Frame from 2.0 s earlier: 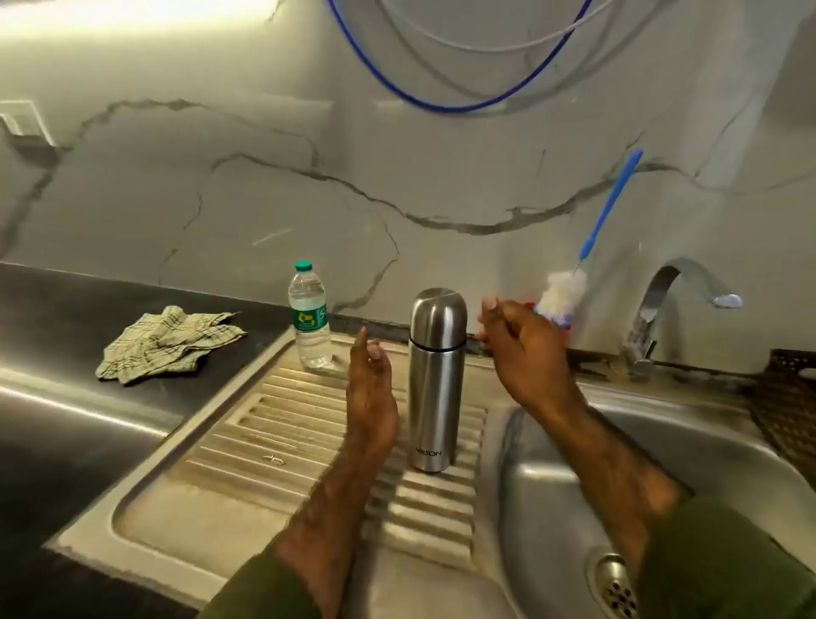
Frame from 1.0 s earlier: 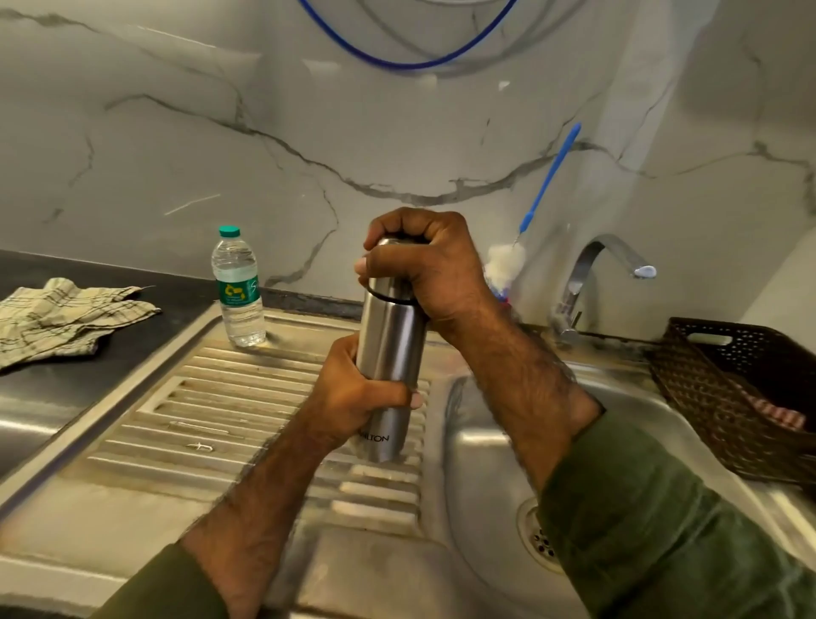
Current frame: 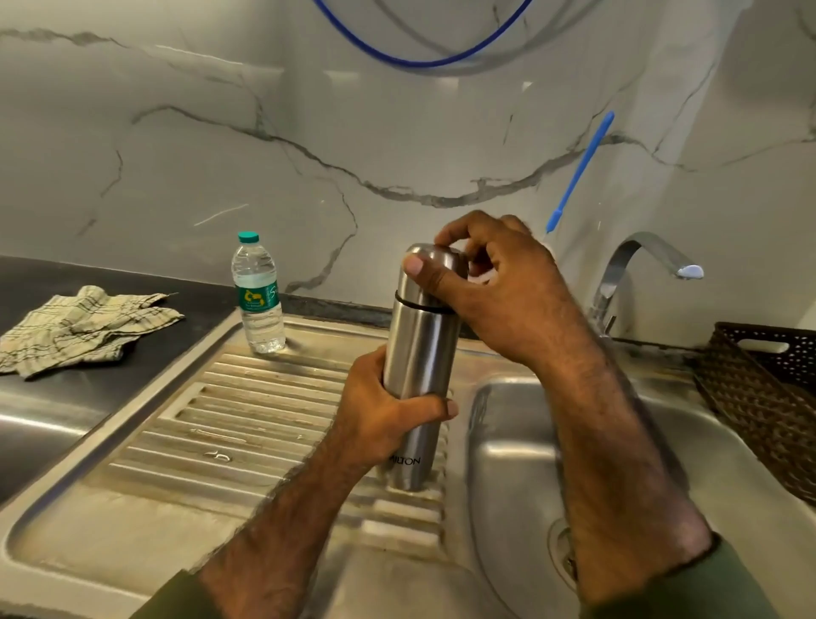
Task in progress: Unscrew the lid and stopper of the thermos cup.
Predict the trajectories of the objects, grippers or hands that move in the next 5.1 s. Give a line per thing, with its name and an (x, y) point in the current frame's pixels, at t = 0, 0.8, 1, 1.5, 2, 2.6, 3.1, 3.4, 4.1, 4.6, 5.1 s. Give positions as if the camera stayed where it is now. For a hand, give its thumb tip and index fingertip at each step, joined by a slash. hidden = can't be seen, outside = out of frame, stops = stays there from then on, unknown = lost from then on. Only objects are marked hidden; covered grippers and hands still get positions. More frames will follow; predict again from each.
steel thermos body: (417, 389) (415, 390) (414, 390) (412, 391) (408, 386) (337, 348) (348, 350) (371, 361) (411, 410) (398, 392) (393, 388)
steel thermos lid: (431, 276) (433, 277) (430, 281) (441, 286) (437, 279) (444, 374) (426, 397) (434, 400) stops
black thermos stopper: hidden hidden hidden hidden hidden (342, 246) (355, 247) (390, 257) (471, 298) (434, 284) (444, 284)
left hand: (458, 405)/(431, 367) (456, 404)/(429, 362) (451, 405)/(426, 366) (454, 406)/(427, 362) (451, 402)/(422, 357) (381, 357)/(345, 332) (383, 359)/(351, 327) (409, 373)/(379, 338) (435, 444)/(438, 398) (424, 426)/(421, 375) (429, 417)/(409, 363)
right hand: (419, 257)/(436, 242) (404, 261)/(433, 245) (438, 273)/(429, 247) (438, 269)/(428, 236) (412, 293)/(429, 237) (438, 392)/(436, 350) (415, 418)/(418, 371) (444, 273)/(453, 266) (431, 273)/(439, 298) (430, 292)/(421, 263) (423, 288)/(431, 269)

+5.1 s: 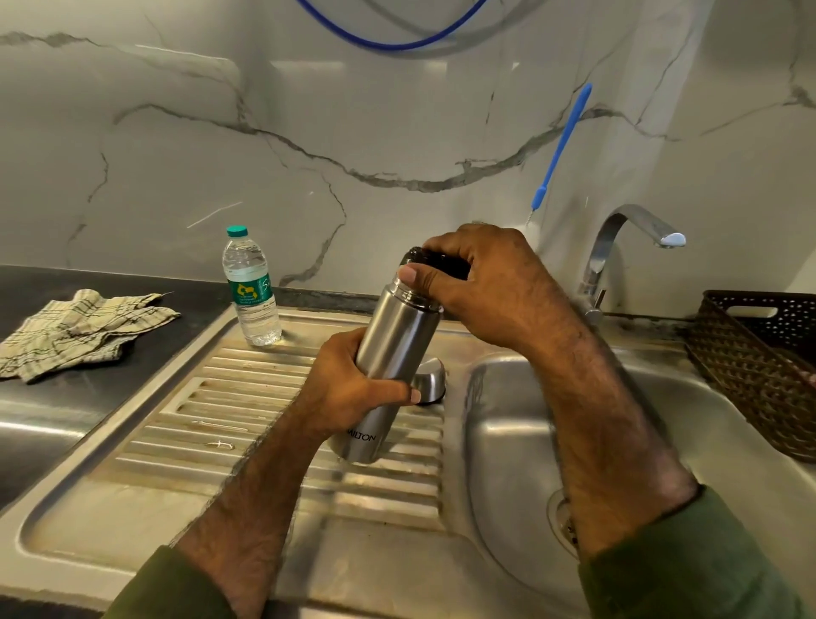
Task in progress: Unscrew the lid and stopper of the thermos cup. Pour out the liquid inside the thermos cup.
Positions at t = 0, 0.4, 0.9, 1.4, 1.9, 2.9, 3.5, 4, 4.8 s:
steel thermos body: (385, 370) (386, 367) (388, 371) (384, 365) (386, 366) (360, 349) (265, 312) (270, 312) (462, 316)
black thermos stopper: (428, 264) (421, 262) (423, 266) (417, 260) (420, 261) (446, 219) (368, 374) (366, 400) (353, 402)
left hand: (422, 396)/(401, 345) (418, 397)/(401, 346) (416, 398)/(405, 350) (415, 394)/(400, 346) (416, 394)/(402, 348) (385, 384)/(370, 338) (308, 327)/(281, 306) (309, 326)/(284, 304) (505, 345)/(478, 318)
right hand: (407, 269)/(416, 251) (408, 255)/(414, 244) (430, 262)/(413, 230) (406, 251)/(407, 222) (419, 245)/(425, 225) (446, 236)/(442, 177) (353, 391)/(358, 358) (353, 413)/(368, 382) (464, 266)/(472, 264)

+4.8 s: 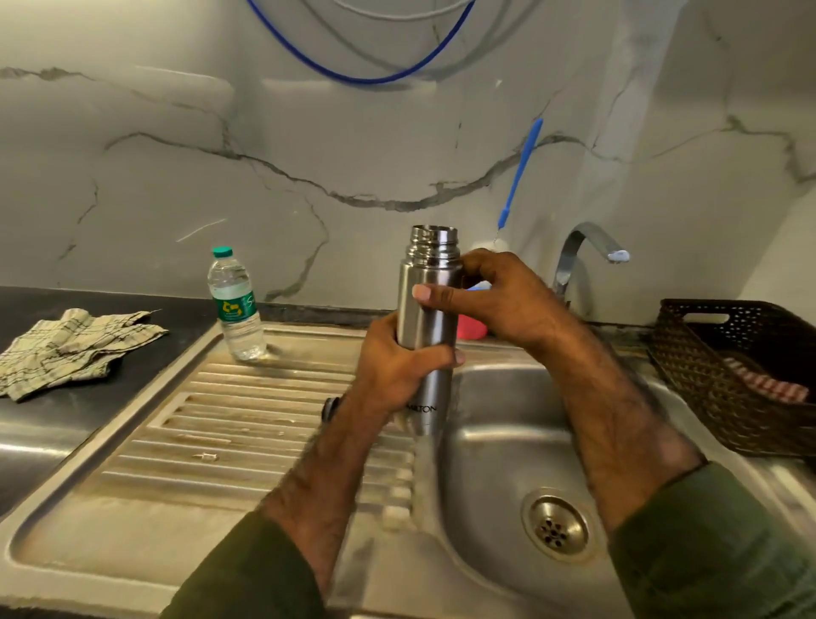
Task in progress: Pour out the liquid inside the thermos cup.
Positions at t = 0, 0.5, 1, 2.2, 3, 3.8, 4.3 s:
steel thermos body: (428, 329) (552, 396) (581, 450) (588, 482) (590, 484) (588, 492) (588, 503)
left hand: (468, 355)/(446, 331) (473, 335)/(478, 347) (473, 368)/(482, 381) (475, 373)/(482, 386) (479, 373)/(482, 384) (483, 377)/(486, 388) (484, 378)/(488, 389)
right hand: (425, 285)/(437, 282) (540, 346)/(555, 337) (521, 413)/(546, 398) (525, 457)/(544, 441) (523, 458)/(546, 447) (523, 472)/(548, 463) (528, 492)/(551, 481)

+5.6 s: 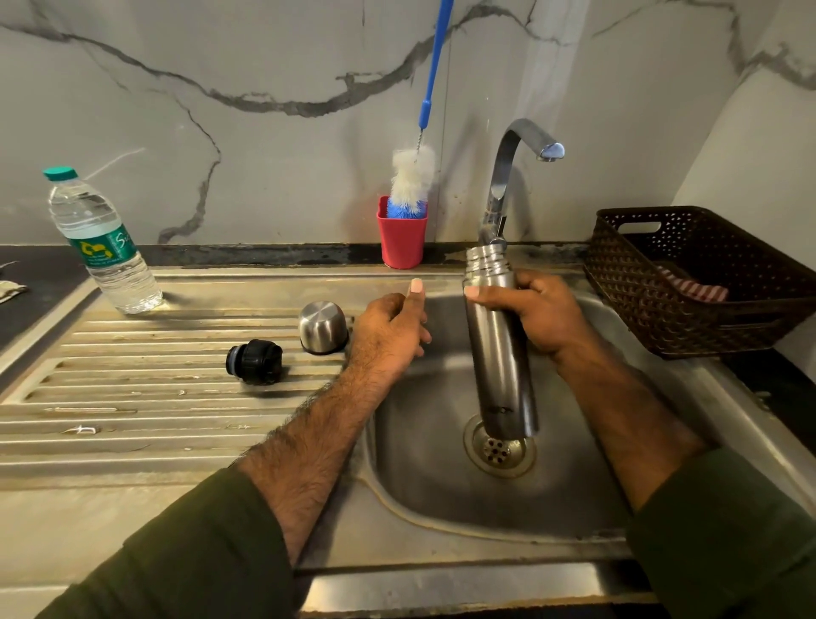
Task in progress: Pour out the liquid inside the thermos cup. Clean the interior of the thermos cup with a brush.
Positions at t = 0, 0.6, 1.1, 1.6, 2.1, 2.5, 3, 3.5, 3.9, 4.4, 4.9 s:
steel thermos body: (500, 345) (460, 287) (329, 217) (316, 214) (320, 210) (325, 211) (321, 209) (321, 211) (324, 213) (306, 204) (242, 230)
blue and white bottle brush: (422, 129) (422, 129) (422, 129) (425, 136) (418, 131) (426, 133) (446, 66) (461, 59) (460, 66) outside outside
left hand: (416, 280)/(425, 318) (477, 343)/(433, 290) (358, 224)/(336, 228) (343, 220)/(324, 220) (346, 217)/(327, 212) (352, 220)/(331, 211) (348, 217)/(329, 217) (350, 217)/(329, 215) (350, 219)/(327, 214) (337, 226)/(295, 199) (277, 264)/(226, 215)
right hand: (469, 291)/(481, 283) (521, 218)/(483, 234) (413, 206)/(415, 180) (444, 147)/(439, 128) (450, 139)/(442, 116) (446, 137)/(442, 112) (466, 40)/(478, 37) (483, 37)/(495, 29) (475, 62)/(484, 40) outside outside

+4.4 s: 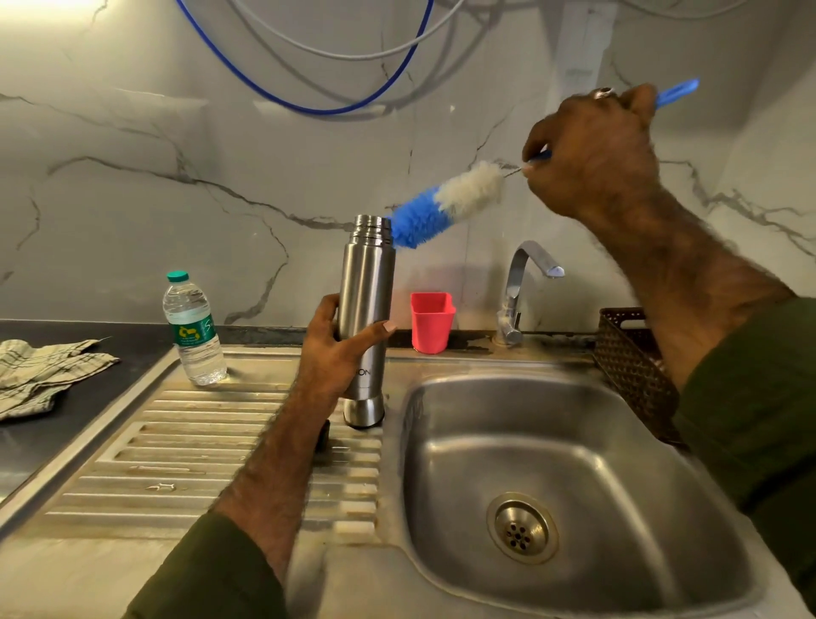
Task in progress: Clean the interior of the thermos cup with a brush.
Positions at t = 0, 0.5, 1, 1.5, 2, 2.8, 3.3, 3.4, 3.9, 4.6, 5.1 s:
steel thermos body: (365, 308) (313, 325) (306, 329) (317, 335) (317, 338) (334, 336) (341, 342) (340, 339) (352, 344) (350, 343) (360, 351)
blue and white bottle brush: (529, 166) (499, 168) (493, 170) (491, 196) (486, 210) (441, 261) (409, 297) (406, 290) (423, 307) (421, 311) (438, 329)
left hand: (388, 325)/(355, 302) (337, 352)/(302, 313) (326, 362)/(296, 317) (331, 375)/(310, 319) (329, 376)/(307, 318) (341, 376)/(321, 315) (345, 379)/(330, 319) (346, 378)/(330, 318) (349, 381)/(335, 320) (345, 379)/(330, 320) (351, 384)/(342, 326)
right hand: (546, 157)/(547, 152) (500, 157)/(507, 151) (497, 152)/(504, 151) (491, 179)/(501, 196) (492, 210)/(498, 199) (452, 252)/(461, 252) (420, 293)/(434, 281) (427, 290)/(440, 278) (430, 293)/(449, 297) (447, 300)/(453, 295) (445, 308)/(456, 316)

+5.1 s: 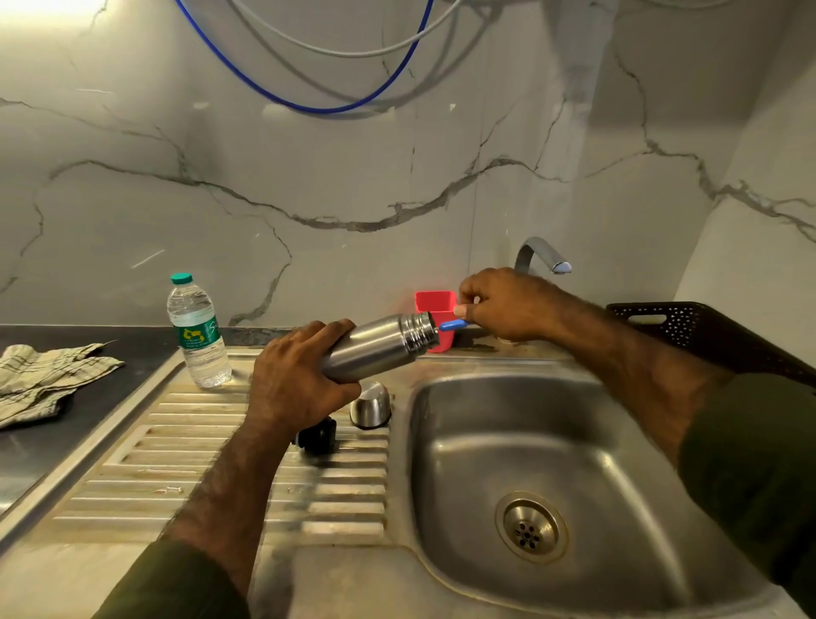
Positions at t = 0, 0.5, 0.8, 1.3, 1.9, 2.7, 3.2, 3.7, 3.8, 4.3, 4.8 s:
steel thermos body: (366, 351) (363, 348) (358, 343) (365, 347) (364, 342) (381, 368) (371, 362) stops
blue and white bottle brush: (445, 327) (441, 322) (434, 310) (439, 315) (437, 306) (463, 360) (454, 348) (454, 353) (454, 348) (449, 347) (455, 360)
left hand: (357, 384)/(348, 325) (357, 383)/(346, 324) (355, 381)/(339, 320) (359, 382)/(345, 325) (361, 382)/(345, 323) (368, 399)/(365, 341) (362, 400)/(354, 336) stops
right hand: (452, 305)/(463, 314) (453, 309)/(470, 322) (465, 306)/(469, 296) (460, 307)/(478, 302) (466, 304)/(474, 295) (483, 327)/(497, 346) (493, 346)/(487, 331) (484, 340)/(497, 352) (487, 339)/(498, 345) (487, 346)/(493, 336) (484, 342)/(492, 344)

